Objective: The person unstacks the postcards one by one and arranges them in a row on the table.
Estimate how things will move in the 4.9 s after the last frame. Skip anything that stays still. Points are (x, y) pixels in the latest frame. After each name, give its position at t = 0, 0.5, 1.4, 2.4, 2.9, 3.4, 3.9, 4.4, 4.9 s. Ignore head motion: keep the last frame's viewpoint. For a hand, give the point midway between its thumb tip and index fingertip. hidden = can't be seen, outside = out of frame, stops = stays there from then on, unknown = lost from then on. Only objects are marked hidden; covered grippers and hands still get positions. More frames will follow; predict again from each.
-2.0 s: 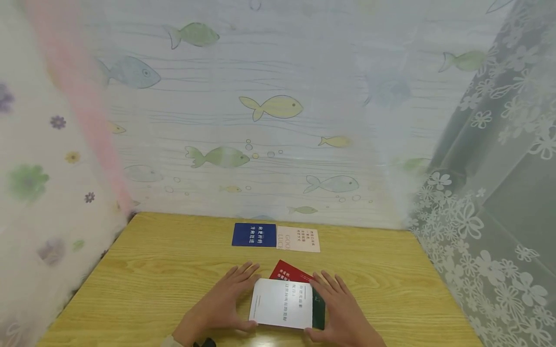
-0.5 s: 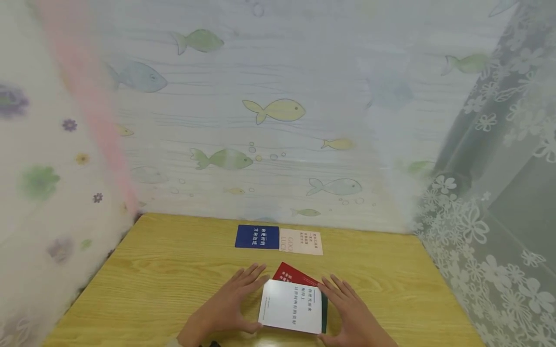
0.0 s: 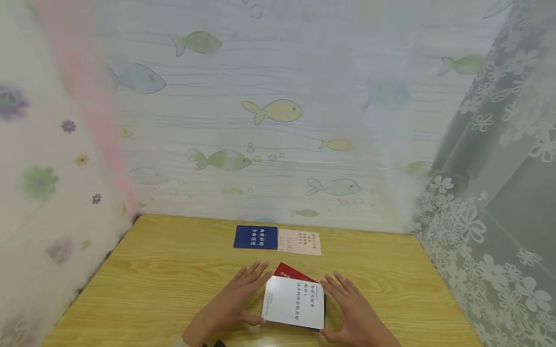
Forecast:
white postcard: (294, 302) (299, 300) (313, 291) (321, 284) (327, 277) (331, 272) (337, 263) (339, 256) (342, 251)
left hand: (267, 297) (273, 295) (287, 287) (297, 281) (303, 273) unknown
right hand: (318, 305) (323, 303) (335, 295) (342, 287) (346, 280) (350, 276) (355, 267) (357, 260) (359, 254)

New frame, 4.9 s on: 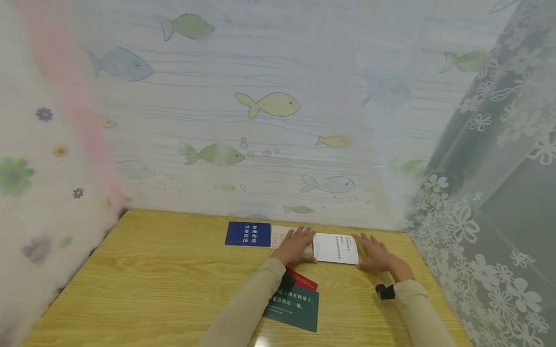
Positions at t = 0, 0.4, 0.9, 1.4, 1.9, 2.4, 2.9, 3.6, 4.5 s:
dark green postcard: (291, 307) (291, 307) (291, 307) (291, 307) (291, 307) (291, 307) (291, 307) (289, 309) (282, 316)
right hand: (352, 252) (353, 247) (352, 246) (352, 246) (349, 251) (327, 279) (313, 308) (308, 315) (301, 322)

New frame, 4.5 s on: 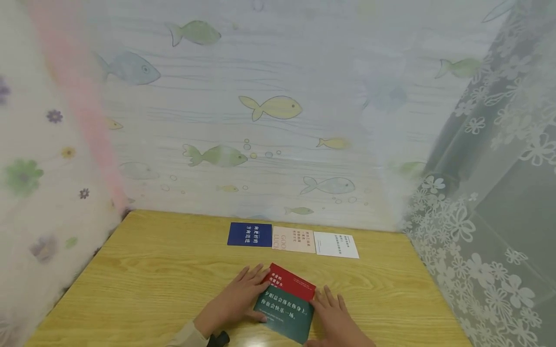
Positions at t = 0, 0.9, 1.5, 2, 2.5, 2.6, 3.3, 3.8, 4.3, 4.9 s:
dark green postcard: (284, 314) (279, 321) (279, 315) (281, 306) (277, 292) (275, 291) (260, 283) (253, 289) (246, 290) (232, 288)
left hand: (269, 301) (260, 314) (260, 309) (258, 300) (252, 288) (250, 287) (236, 282) (231, 285) (224, 287) (210, 286)
right hand: (302, 320) (300, 324) (300, 319) (301, 308) (300, 296) (298, 293) (283, 284) (276, 289) (270, 291) (255, 288)

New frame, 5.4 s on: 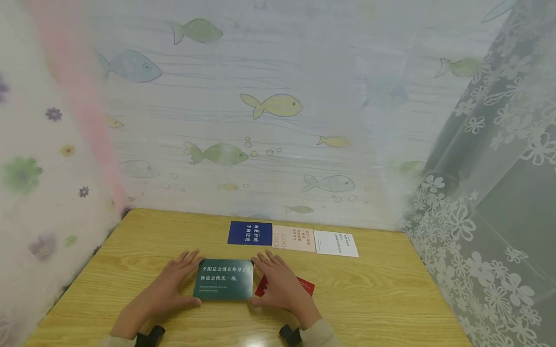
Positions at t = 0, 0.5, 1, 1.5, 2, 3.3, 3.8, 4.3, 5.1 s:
dark green postcard: (224, 280) (217, 270) (215, 263) (212, 259) (210, 251) (205, 233) stops
left hand: (202, 279) (196, 268) (193, 263) (191, 257) (189, 249) (184, 232) (186, 232) (187, 232) (207, 238)
right hand: (247, 279) (240, 268) unknown

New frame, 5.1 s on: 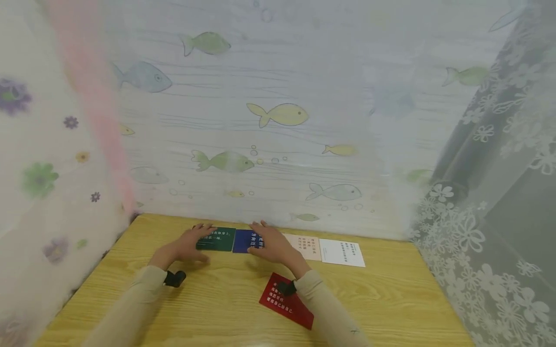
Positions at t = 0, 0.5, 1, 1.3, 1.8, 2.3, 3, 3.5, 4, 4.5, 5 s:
red postcard: (287, 301) (287, 301) (291, 300) (291, 303) (292, 313) (289, 314) (288, 315) (286, 315) (285, 324) (283, 327) (281, 328)
left hand: (212, 244) (247, 272) (270, 291) (272, 295) (270, 301) (268, 307) (271, 308) (270, 307) (268, 314) (266, 321) (268, 322)
right hand: (247, 237) (280, 273) (305, 304) (309, 310) (311, 317) (311, 317) (308, 316) (307, 315) (305, 325) (305, 330) (304, 330)

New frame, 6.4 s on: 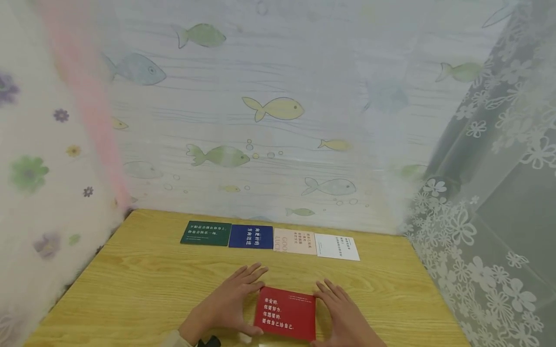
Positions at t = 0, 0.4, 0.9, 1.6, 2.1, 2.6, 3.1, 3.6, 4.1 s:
red postcard: (286, 313) (293, 313) (305, 310) (327, 303) (339, 293) (352, 281) (364, 271) (370, 266) (374, 261)
left hand: (265, 307) (271, 307) (282, 305) (304, 297) (316, 287) (331, 275) (344, 266) (349, 262) (354, 258)
right hand: (306, 315) (314, 317) (326, 312) (346, 307) (358, 298) (370, 289) (380, 277) (387, 269) (390, 264)

